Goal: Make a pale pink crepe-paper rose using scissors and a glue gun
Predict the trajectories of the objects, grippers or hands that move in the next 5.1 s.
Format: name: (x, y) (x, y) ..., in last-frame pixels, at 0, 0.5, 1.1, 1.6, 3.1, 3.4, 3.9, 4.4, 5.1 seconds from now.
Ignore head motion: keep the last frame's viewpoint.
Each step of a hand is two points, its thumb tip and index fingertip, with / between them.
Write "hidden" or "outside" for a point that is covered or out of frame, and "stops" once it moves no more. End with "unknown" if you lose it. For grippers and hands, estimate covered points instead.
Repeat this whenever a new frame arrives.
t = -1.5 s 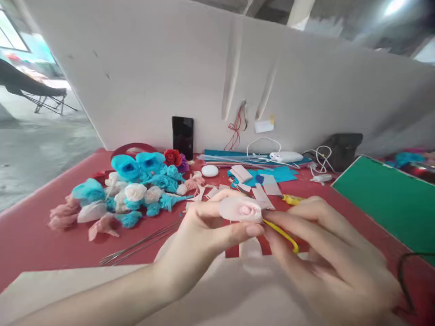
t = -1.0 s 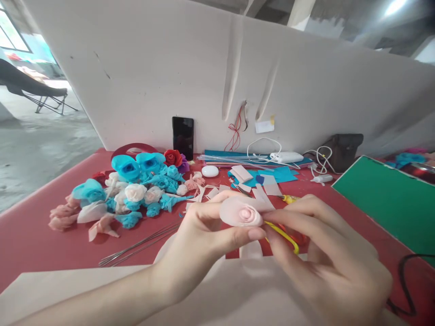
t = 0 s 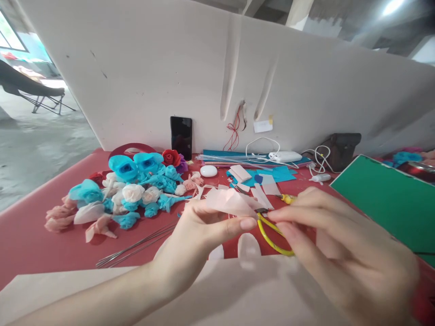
pale pink crepe-paper rose: (232, 203) (239, 225) (238, 221) (239, 220) (235, 215) (236, 209) (238, 220) (236, 216) (211, 183)
left hand: (257, 221)/(265, 226) (265, 235)/(274, 216) (264, 230)/(275, 219) (261, 231)/(266, 234) (268, 235)/(261, 232) (260, 232)/(260, 220) (255, 232)/(259, 226) (250, 227)/(253, 223) (228, 187)/(222, 188)
right hand: (281, 221)/(276, 222) (279, 233)/(268, 236) (276, 231)/(265, 226) (271, 234)/(260, 221) (256, 231)/(255, 225) (260, 226)/(261, 235) (265, 229)/(265, 239) (252, 229)/(249, 229) (254, 193)/(252, 195)

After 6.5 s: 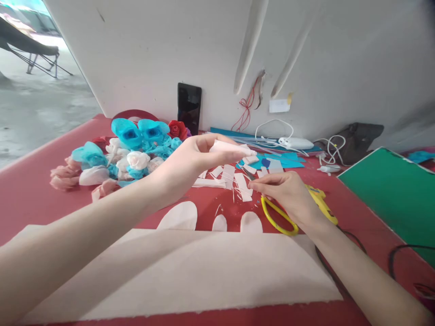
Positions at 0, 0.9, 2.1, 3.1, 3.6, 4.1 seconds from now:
pale pink crepe-paper rose: (230, 149) (223, 133) (217, 130) (238, 169) (249, 178) (251, 185)
left hand: (251, 153)/(247, 158) (245, 137)/(241, 147) (236, 134)/(238, 140) (252, 178)/(252, 174) (266, 190)/(270, 188) (262, 192)/(268, 188)

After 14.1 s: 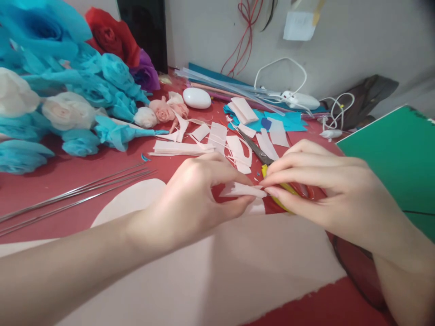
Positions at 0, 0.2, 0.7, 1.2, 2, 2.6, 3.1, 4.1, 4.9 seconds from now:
right hand: (273, 187)/(267, 195) (272, 188)/(268, 197) (286, 173)/(290, 182) (317, 138)/(311, 145) (272, 189)/(269, 189) (286, 173)/(286, 176) (299, 152)/(292, 157) (291, 172)/(289, 173) (281, 170)/(275, 175)

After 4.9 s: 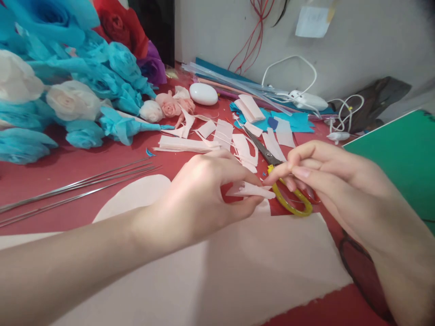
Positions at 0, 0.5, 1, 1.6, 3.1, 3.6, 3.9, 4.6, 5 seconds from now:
pale pink crepe-paper rose: (251, 189) (252, 189) (244, 181) (245, 181) (247, 185) (249, 183) (249, 184) stops
left hand: (255, 195)/(254, 197) (252, 194)/(257, 196) (250, 188)/(257, 193) (250, 189)/(260, 191) (253, 192)/(261, 187) (255, 190)/(264, 183) (258, 191)/(267, 179) (257, 191)/(267, 186) (251, 189)/(266, 186)
right hand: (292, 170)/(286, 176) (278, 185)/(275, 176) (303, 200)/(292, 201) (300, 196)/(289, 195) (304, 195)/(296, 192) (321, 151)/(323, 159) (336, 136)/(332, 139) (346, 132)/(338, 126) (338, 129)/(330, 122)

